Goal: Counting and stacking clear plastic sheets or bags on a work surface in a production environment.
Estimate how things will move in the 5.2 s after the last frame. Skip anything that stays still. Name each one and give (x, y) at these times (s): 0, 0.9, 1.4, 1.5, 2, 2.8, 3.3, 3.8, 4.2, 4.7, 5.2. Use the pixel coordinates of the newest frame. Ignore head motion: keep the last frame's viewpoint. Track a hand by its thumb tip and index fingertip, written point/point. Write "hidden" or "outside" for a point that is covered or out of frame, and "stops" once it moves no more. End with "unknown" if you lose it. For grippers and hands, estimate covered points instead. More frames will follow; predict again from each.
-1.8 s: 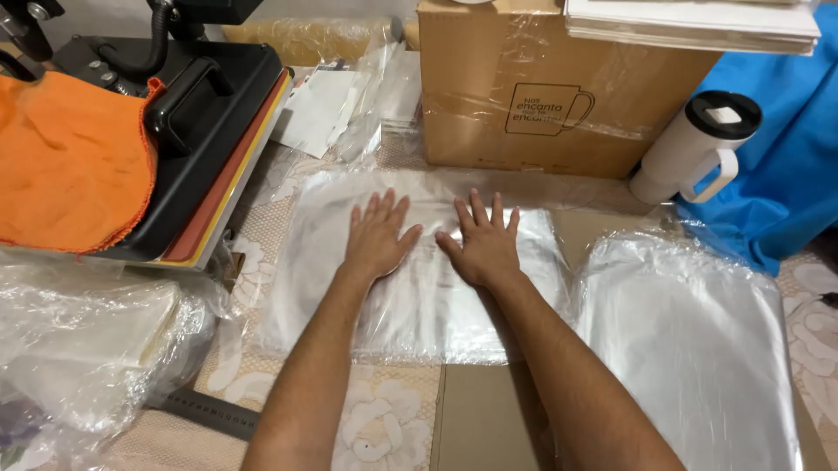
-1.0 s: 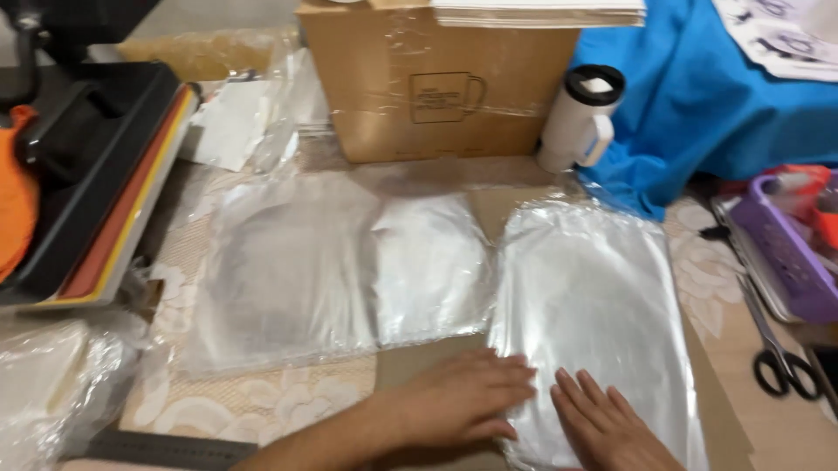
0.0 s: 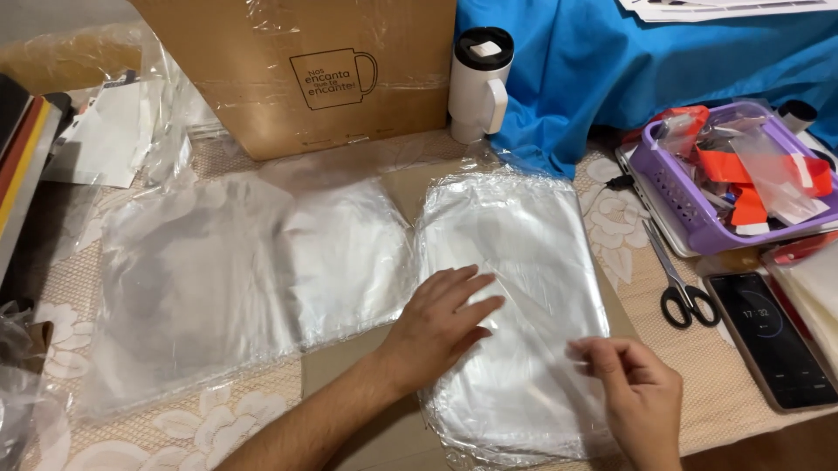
clear plastic bag: (521, 311) (560, 300) (754, 258) (776, 242) (474, 138) (250, 282) (215, 260) (249, 292) (262, 276) (266, 275) (255, 267)
left hand: (489, 330)/(498, 302) (533, 322)/(521, 308) (634, 391)/(622, 349) (631, 392)/(623, 349) (425, 221)/(463, 213) (121, 292)/(108, 290) outside (83, 308)/(79, 308) (114, 337)/(106, 303) (121, 322)/(111, 283) (93, 306)/(56, 252)
right hand: (593, 347)/(578, 353) (621, 270)/(609, 261) outside outside (457, 69)/(403, 67) (337, 280)/(344, 243) (369, 170)/(362, 163) (378, 293)/(377, 292) (414, 246)/(404, 241) (372, 222)/(376, 203) (382, 213)/(369, 165)

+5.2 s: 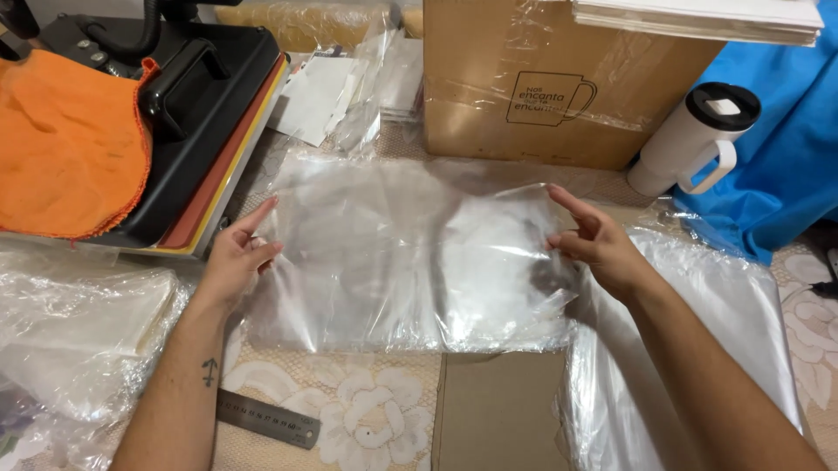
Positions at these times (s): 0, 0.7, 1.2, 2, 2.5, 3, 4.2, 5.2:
clear plastic bag: hidden hidden hidden hidden hidden hidden (700, 400) outside
left hand: (284, 246)/(271, 193) (301, 251)/(292, 218) (303, 277)/(279, 226) (373, 268)/(357, 235) (390, 276)/(372, 236) (390, 282)/(371, 237) (713, 410)/(716, 395) outside
right hand: (554, 244)/(553, 193) (542, 252)/(552, 213) (507, 278)/(509, 242) (548, 338)/(540, 326) (497, 297)/(495, 274) (470, 295)/(504, 252) (747, 460)/(745, 445) outside

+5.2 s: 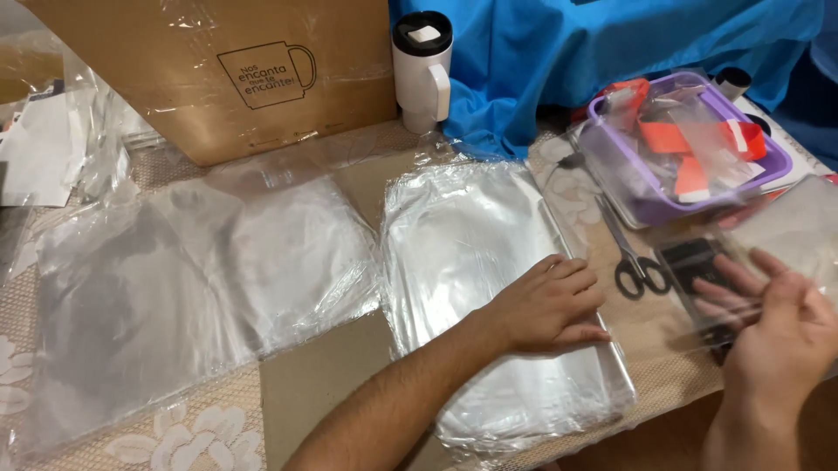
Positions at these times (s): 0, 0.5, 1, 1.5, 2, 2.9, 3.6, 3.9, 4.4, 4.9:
stack of clear plastic bags: (498, 294) (518, 304) (474, 239) stops
clear plastic bag: (681, 249) (726, 182) (773, 60) (293, 318) (272, 365) (210, 281) (221, 280) (229, 275) stops
left hand: (608, 340)/(583, 313) (582, 291)/(594, 306) (602, 250)/(622, 220) (152, 309)/(169, 270) (98, 386)/(85, 320) (57, 348)/(33, 287) (84, 289)/(60, 248) (83, 291)/(50, 233) (117, 245)/(100, 216) (222, 246)/(204, 217)
right hand: (792, 270)/(754, 259) outside outside/(829, 18) (152, 386)/(159, 377) (396, 265)/(415, 209) (334, 141)/(340, 126) (324, 142)/(331, 128) (328, 140)/(330, 122) (271, 181)/(265, 141) (241, 217)/(266, 178)

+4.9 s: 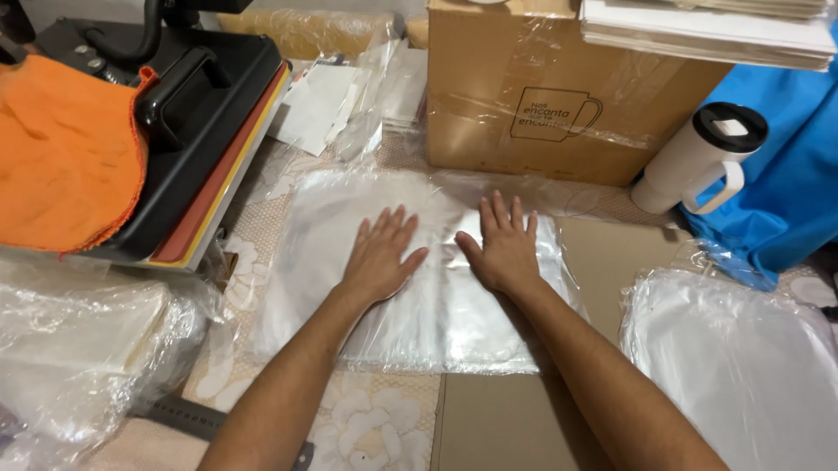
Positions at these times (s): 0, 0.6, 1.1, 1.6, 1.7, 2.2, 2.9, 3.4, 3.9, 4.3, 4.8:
stack of clear plastic bags: (736, 377) (736, 377) (736, 377) (736, 377) (736, 377) outside outside outside outside outside outside
loose pile of clear plastic bags: (419, 275) (419, 273) (428, 271) (433, 298) stops
clear plastic bag: (419, 275) (419, 271) (427, 271) (433, 298) stops
clear plastic bag: hidden hidden hidden hidden hidden hidden hidden hidden hidden (763, 456) (781, 469)
left hand: (429, 251)/(418, 218) (310, 222)/(273, 228) (315, 234)/(269, 228) outside/(617, 427) outside outside (774, 399)/(755, 404) (732, 429)/(716, 400) outside outside outside
right hand: (455, 233)/(481, 204) (552, 211)/(584, 202) (558, 229)/(577, 221) outside/(721, 403) outside outside outside outside outside outside outside

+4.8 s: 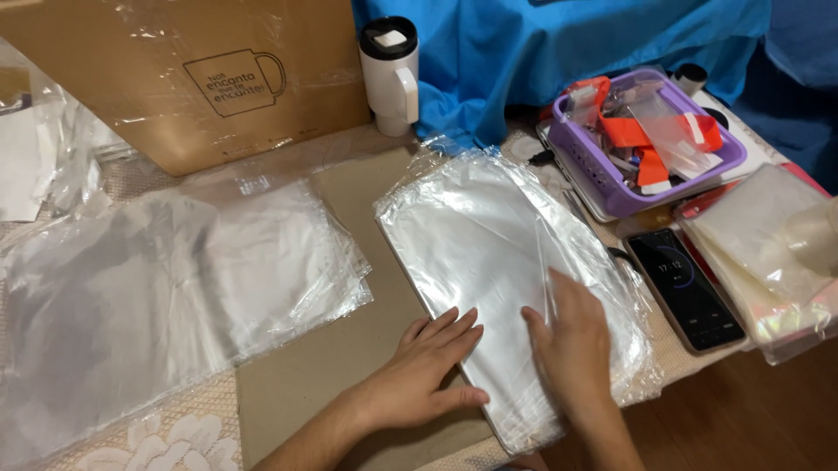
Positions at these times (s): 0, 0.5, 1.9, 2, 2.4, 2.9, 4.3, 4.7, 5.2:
clear plastic bag: (513, 288) (514, 281) (507, 283) (507, 283) (408, 302) (351, 336) (176, 384) (165, 299) (184, 291)
left hand: (486, 395)/(482, 324) (488, 259)/(491, 268) (463, 235)/(452, 226) (459, 244)/(431, 211) (332, 263)/(340, 265) (251, 283)/(266, 292) (15, 407)/(7, 344) (2, 354)/outside (36, 296)/(25, 258)
right hand: (529, 307)/(554, 266) (551, 283)/(555, 271) (458, 337)/(448, 322) (442, 355)/(436, 336) (454, 303)/(450, 297) (402, 311)/(430, 309) (324, 225)/(334, 223) (299, 143)/(302, 142) (298, 148)/(297, 141)

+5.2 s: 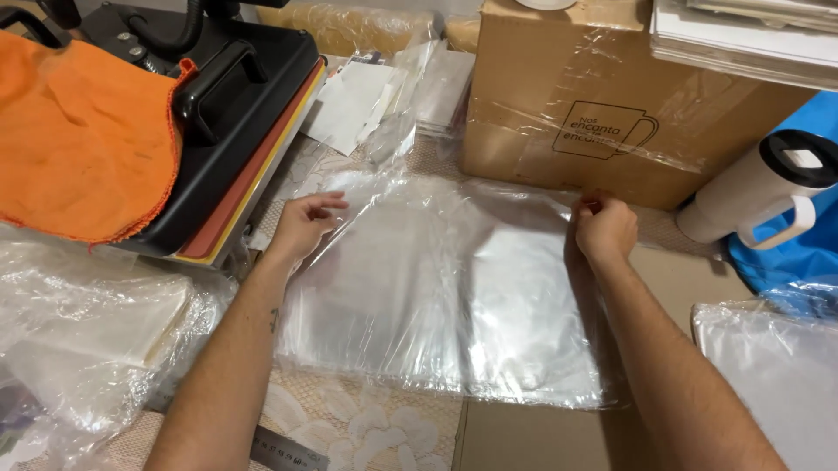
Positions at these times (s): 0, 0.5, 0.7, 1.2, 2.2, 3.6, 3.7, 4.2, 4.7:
left hand: (334, 227)/(346, 196) (358, 216)/(355, 189) (356, 229)/(361, 215) (356, 201)/(354, 173) (485, 255)/(485, 222) outside outside outside (683, 437)/(672, 405)
right hand: (586, 207)/(585, 199) (595, 201)/(602, 194) (597, 195)/(609, 178) (603, 206)/(614, 191) (490, 229)/(512, 205) outside outside outside outside

